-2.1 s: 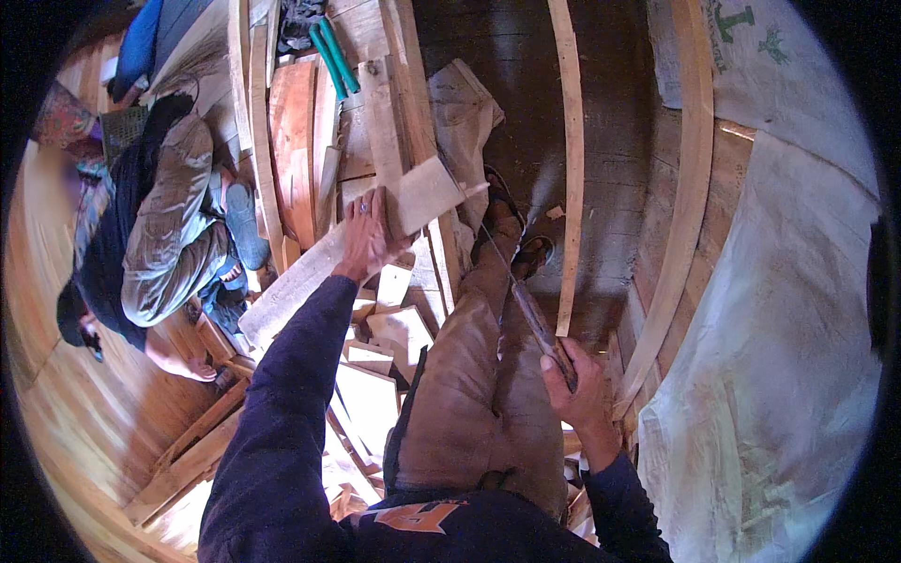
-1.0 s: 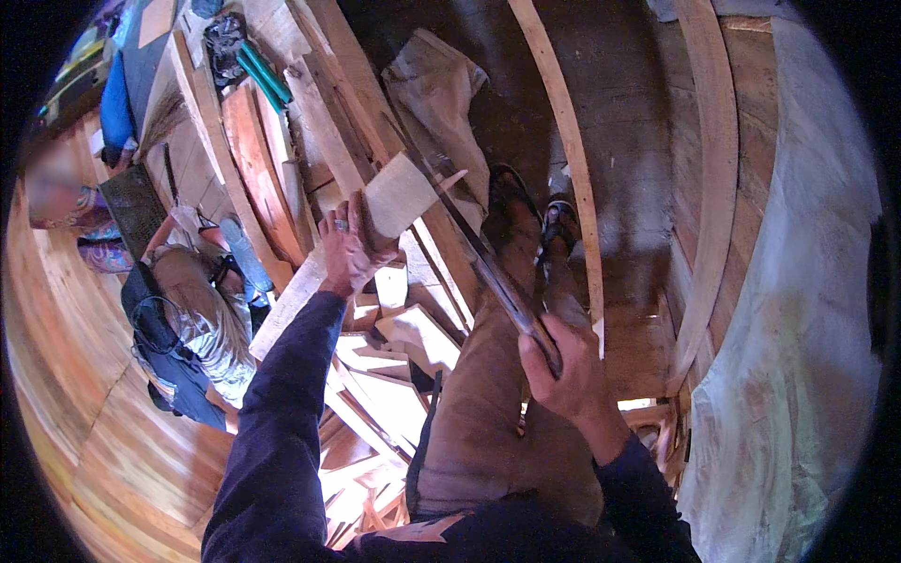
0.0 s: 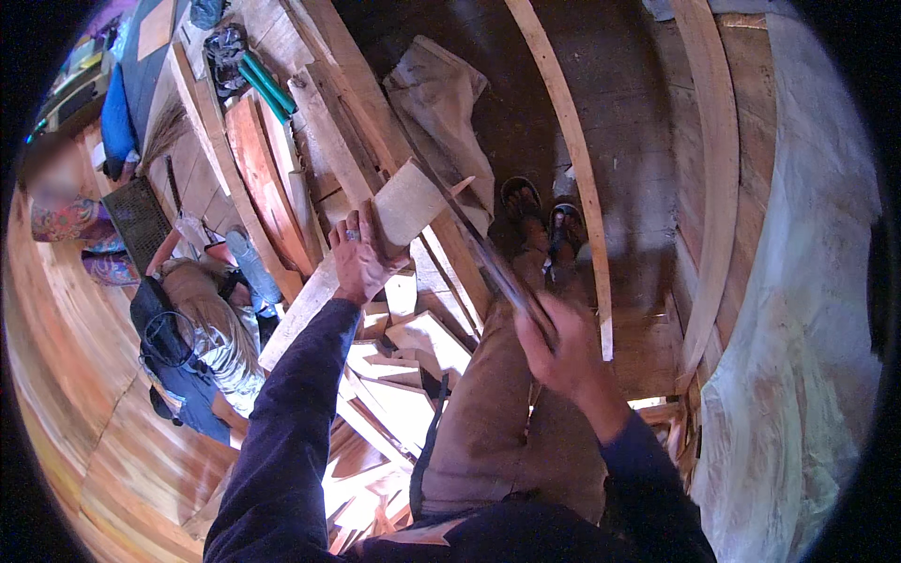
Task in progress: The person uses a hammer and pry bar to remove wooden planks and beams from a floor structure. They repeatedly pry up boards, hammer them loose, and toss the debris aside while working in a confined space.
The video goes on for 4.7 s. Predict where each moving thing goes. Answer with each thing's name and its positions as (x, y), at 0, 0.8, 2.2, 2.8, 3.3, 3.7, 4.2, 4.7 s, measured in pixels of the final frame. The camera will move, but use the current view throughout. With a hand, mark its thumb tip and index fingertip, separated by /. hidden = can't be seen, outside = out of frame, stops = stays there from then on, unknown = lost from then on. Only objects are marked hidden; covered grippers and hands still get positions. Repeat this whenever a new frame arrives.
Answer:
hand saw: (472, 234) (467, 224) (563, 271) (440, 264) (342, 228) (353, 212) (348, 203) (291, 257)
short pale wooden plank: (348, 259) (348, 261) (340, 275) (185, 349) (234, 431) (241, 445) (231, 423) (189, 425)
left hand: (410, 258)/(365, 200) (412, 255)/(365, 196) (410, 256)/(366, 197) (236, 387)/(175, 347) (239, 455)/(219, 443) (241, 450)/(228, 438) (228, 440)/(221, 427) (158, 422)/(150, 393)
right hand: (528, 317)/(536, 321) (519, 311)/(533, 319) (621, 409)/(637, 378) (485, 422)/(506, 371) (341, 346)/(372, 300) (357, 310)/(367, 271) (386, 293)/(389, 271) (350, 436)/(343, 358)

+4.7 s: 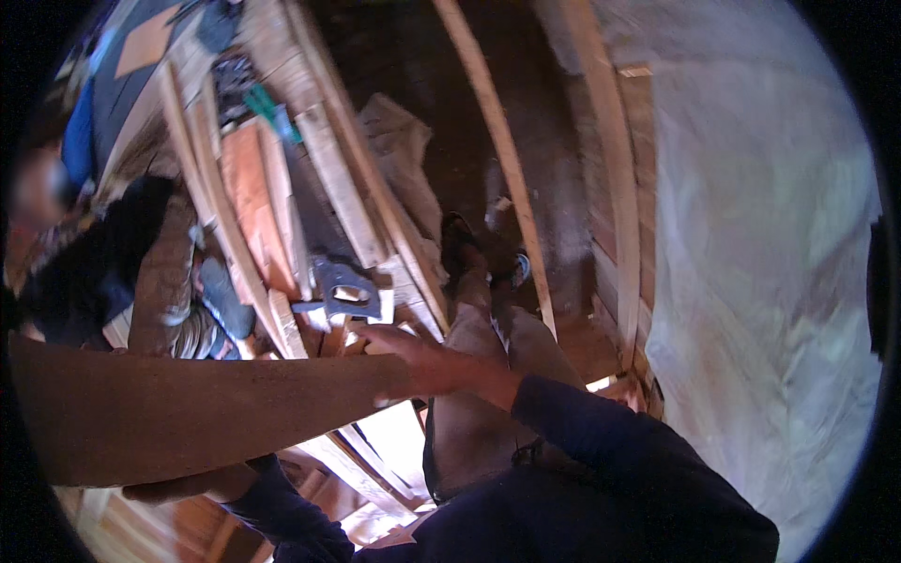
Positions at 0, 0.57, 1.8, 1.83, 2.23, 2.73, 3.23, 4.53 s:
short pale wooden plank: (204, 408) (635, 193) (551, 391) (550, 388) (565, 379) (549, 377) (548, 367) (556, 381)
left hand: (169, 403)/(149, 382) (672, 191)/(626, 147) (560, 299)/(558, 282) (561, 301)/(559, 284) (590, 338)/(583, 324) (637, 314)/(633, 295) (643, 313)/(636, 304) (551, 301)/(555, 295)
right hand: (377, 401)/(361, 334) (585, 349)/(614, 292) (528, 410)/(536, 408) (527, 409)/(535, 407) (530, 399)/(545, 399) (538, 376)/(559, 378) (532, 367)/(552, 372) (533, 391)/(550, 392)

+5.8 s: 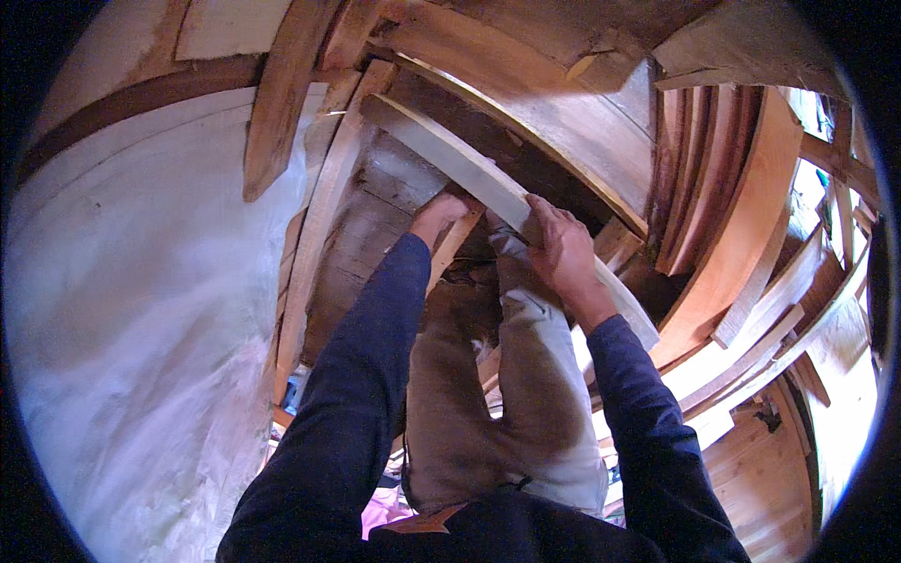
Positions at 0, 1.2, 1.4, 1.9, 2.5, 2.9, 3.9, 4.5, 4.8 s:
short pale wooden plank: (514, 208) (499, 208) (500, 208) (502, 209) (506, 214) (469, 216) (547, 278) (476, 246) (472, 223)
left hand: (490, 194)/(491, 166) (458, 212)/(465, 196) (456, 211)/(463, 196) (457, 208)/(464, 194) (477, 190)/(483, 176) (490, 195)/(492, 174) (488, 179)/(486, 155) (479, 169)/(487, 165) (480, 167)/(490, 165)
right hand: (537, 246)/(533, 198) (600, 315)/(606, 265) (606, 314)/(606, 265) (605, 318)/(611, 270) (603, 320)/(608, 272) (607, 340)/(613, 288) (624, 452)/(620, 408) (604, 373)/(611, 314) (603, 341)/(611, 296)

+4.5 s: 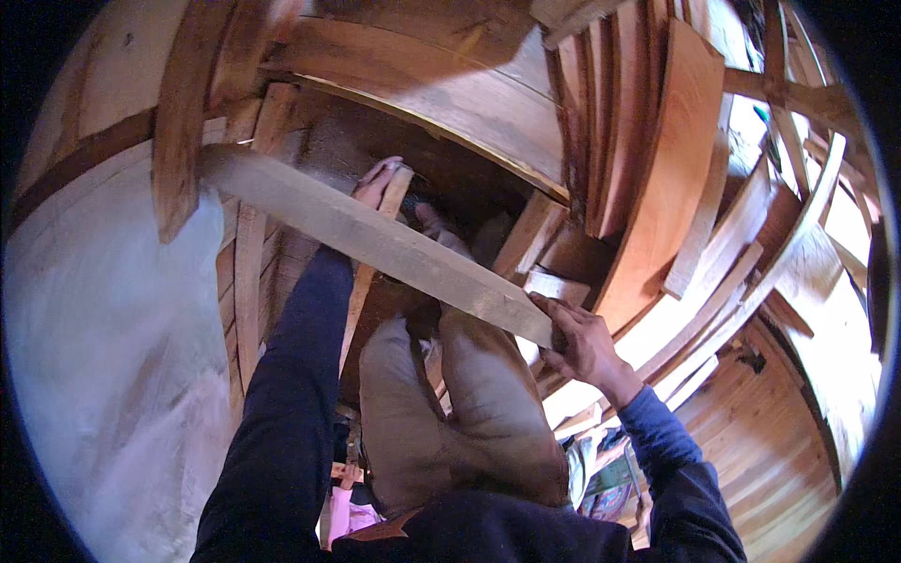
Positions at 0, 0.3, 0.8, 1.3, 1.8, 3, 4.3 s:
short pale wooden plank: (387, 246) (379, 224) (374, 208) (404, 197) (403, 202) (398, 207) (442, 213)
left hand: (388, 170)/(398, 164) (387, 168)/(399, 164) (380, 166)/(393, 163) (381, 182)/(395, 172) (376, 181)/(386, 168) (362, 217)/(370, 213) (337, 207)/(349, 183)
right hand: (548, 350)/(540, 288) (542, 317)/(537, 270) (538, 283)/(532, 239) (552, 287)/(541, 235) (540, 280)/(540, 236) (552, 284)/(545, 238) (586, 284)/(591, 259)

